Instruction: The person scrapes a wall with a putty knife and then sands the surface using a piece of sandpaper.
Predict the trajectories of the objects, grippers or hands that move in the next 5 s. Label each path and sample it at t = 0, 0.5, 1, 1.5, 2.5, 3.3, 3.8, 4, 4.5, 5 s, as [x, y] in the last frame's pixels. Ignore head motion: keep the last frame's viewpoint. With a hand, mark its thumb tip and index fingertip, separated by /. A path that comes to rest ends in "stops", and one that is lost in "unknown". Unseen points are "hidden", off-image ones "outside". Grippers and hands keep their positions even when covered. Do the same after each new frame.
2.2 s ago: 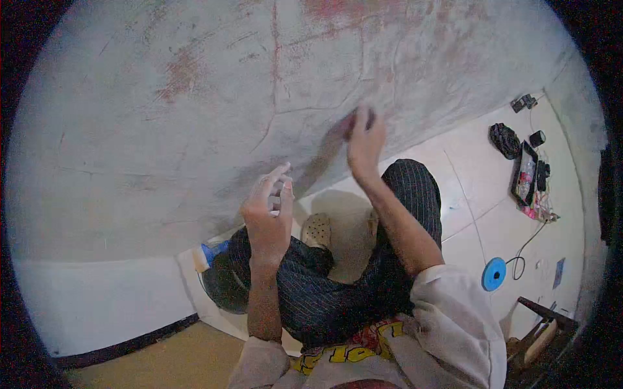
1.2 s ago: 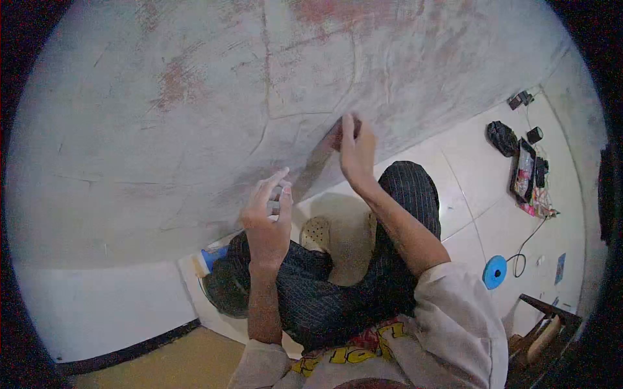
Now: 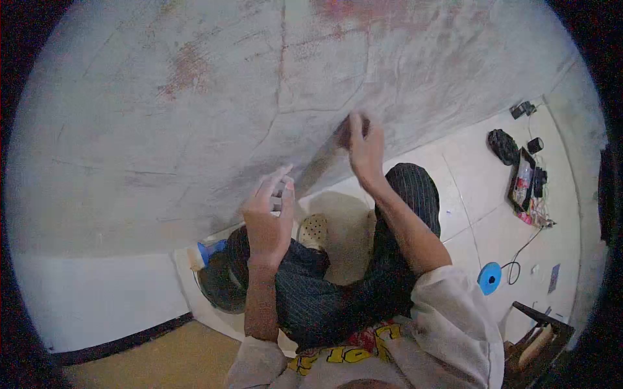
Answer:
piece of sandpaper, dark red with pale backing: [355, 126] [366, 119] [355, 124] [341, 133] [358, 125] [345, 134] [327, 136] [341, 121] [338, 123] [342, 125]
right hand: [361, 108]/[357, 110] [356, 109]/[349, 117] [353, 111]/[350, 116] [338, 119]/[336, 129] [356, 114]/[349, 127] [342, 120]/[340, 126] [314, 135]/[320, 125] [335, 117]/[338, 113] [330, 128]/[332, 120] [339, 124]/[341, 117]

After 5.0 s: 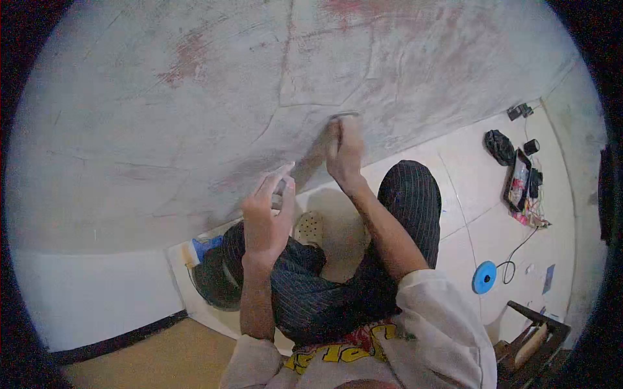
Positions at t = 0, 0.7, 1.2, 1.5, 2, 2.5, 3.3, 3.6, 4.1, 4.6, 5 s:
piece of sandpaper, dark red with pale backing: [344, 121] [349, 119] [354, 123] [362, 120] [306, 172] [291, 168] [289, 158] [303, 173] [270, 167] [118, 123] hidden
left hand: [294, 180]/[292, 163] [299, 180]/[298, 161] [298, 181]/[299, 163] [298, 183]/[299, 164] [291, 179]/[289, 164] [302, 197]/[279, 165] [272, 169]/[244, 151] [327, 198]/[300, 173] [275, 183]/[267, 156] [147, 122]/[109, 112] unknown
right hand: [340, 120]/[343, 113] [339, 120]/[340, 117] [356, 114]/[352, 113] [341, 120]/[341, 114] [299, 175]/[300, 169] [294, 171]/[289, 171] [313, 158]/[318, 164] [308, 175]/[310, 180] [315, 167]/[334, 171] [313, 174]/[332, 175] [313, 175]/[325, 171]

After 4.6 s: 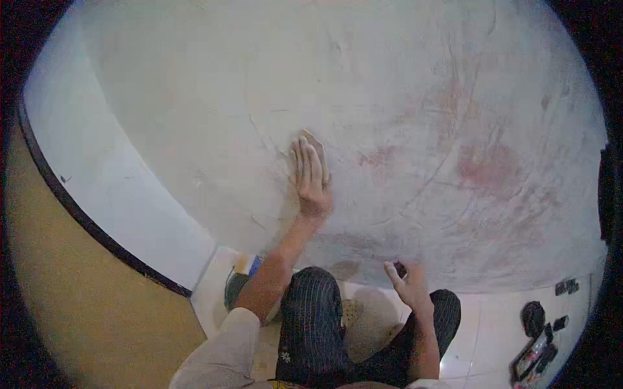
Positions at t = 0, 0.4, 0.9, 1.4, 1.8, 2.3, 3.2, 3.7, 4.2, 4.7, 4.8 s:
piece of sandpaper, dark red with pale backing: [310, 151] [296, 64] [324, 39] [325, 72] [335, 139] [331, 125] [313, 58] [324, 110] [337, 159] [342, 132] [344, 145]
left hand: [324, 165]/[312, 141] [317, 85]/[302, 54] [348, 57]/[330, 22] [347, 88]/[326, 55] [350, 146]/[340, 117] [347, 142]/[338, 113] [332, 71]/[312, 39] [342, 124]/[330, 94] [351, 160]/[342, 133] [355, 152]/[350, 123] [354, 156]/[351, 129]
right hand: [387, 263]/[397, 271] [386, 264]/[392, 267] [386, 267]/[391, 265] [386, 265]/[390, 260] [386, 266]/[391, 257] [386, 266]/[390, 254] [384, 269]/[391, 256] [384, 268]/[391, 256] [382, 270]/[388, 258] [386, 282]/[394, 276] [388, 278]/[395, 259]

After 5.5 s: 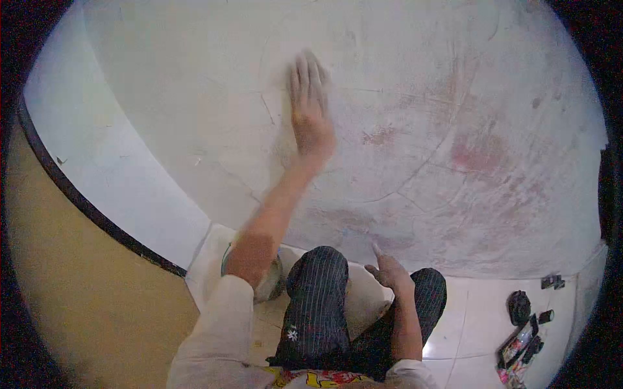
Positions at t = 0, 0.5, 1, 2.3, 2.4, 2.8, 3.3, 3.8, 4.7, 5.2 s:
piece of sandpaper, dark red with pale backing: [309, 72] [319, 121] [323, 126] [331, 134] [323, 80] [335, 126] [318, 39] [308, 10] [342, 145] [333, 63]
left hand: [328, 88]/[314, 56] [333, 133]/[326, 106] [331, 139]/[330, 114] [344, 141]/[337, 114] [342, 93]/[328, 64] [348, 142]/[343, 114] [341, 55]/[326, 23] [330, 29]/outside [351, 149]/[354, 122] [346, 84]/[344, 52]
right hand: [367, 265]/[377, 242] [363, 265]/[371, 242] [361, 266]/[368, 244] [360, 270]/[367, 250] stops

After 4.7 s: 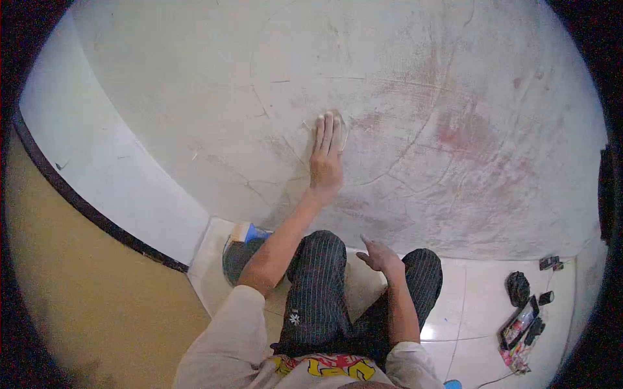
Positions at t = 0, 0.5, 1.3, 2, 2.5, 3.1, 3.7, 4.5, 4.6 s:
piece of sandpaper, dark red with pale backing: [330, 129] [317, 54] [319, 103] [318, 116] [322, 129] [308, 101] [304, 94] [290, 90] [260, 35]
left hand: [339, 133]/[340, 107] [330, 73]/[327, 43] [334, 119]/[326, 91] [328, 128]/[321, 102] [332, 143]/[333, 117] [317, 118]/[317, 91] [313, 115]/[309, 88] [308, 102]/[295, 78] [277, 42]/[258, 25]

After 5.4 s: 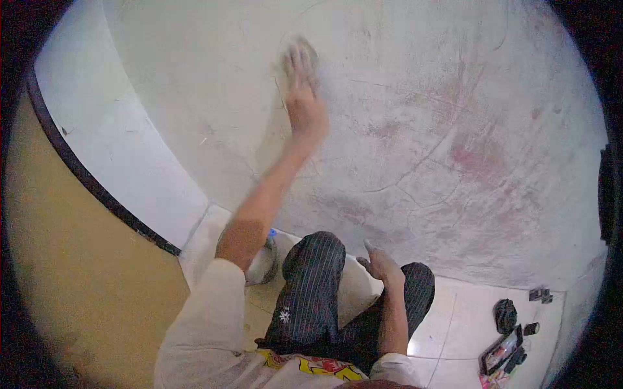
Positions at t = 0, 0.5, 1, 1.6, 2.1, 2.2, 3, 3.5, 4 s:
piece of sandpaper, dark red with pale backing: [301, 58] [281, 7] [317, 4] [322, 49] [343, 133] [336, 65] [311, 8] [352, 34] [331, 75]
left hand: [316, 73]/[301, 49] [298, 23]/outside [322, 28]/outside [326, 74]/[328, 36] [342, 150]/[349, 123] [346, 87]/[342, 54] [333, 16]/outside [358, 68]/[361, 33] [344, 94]/[337, 63]

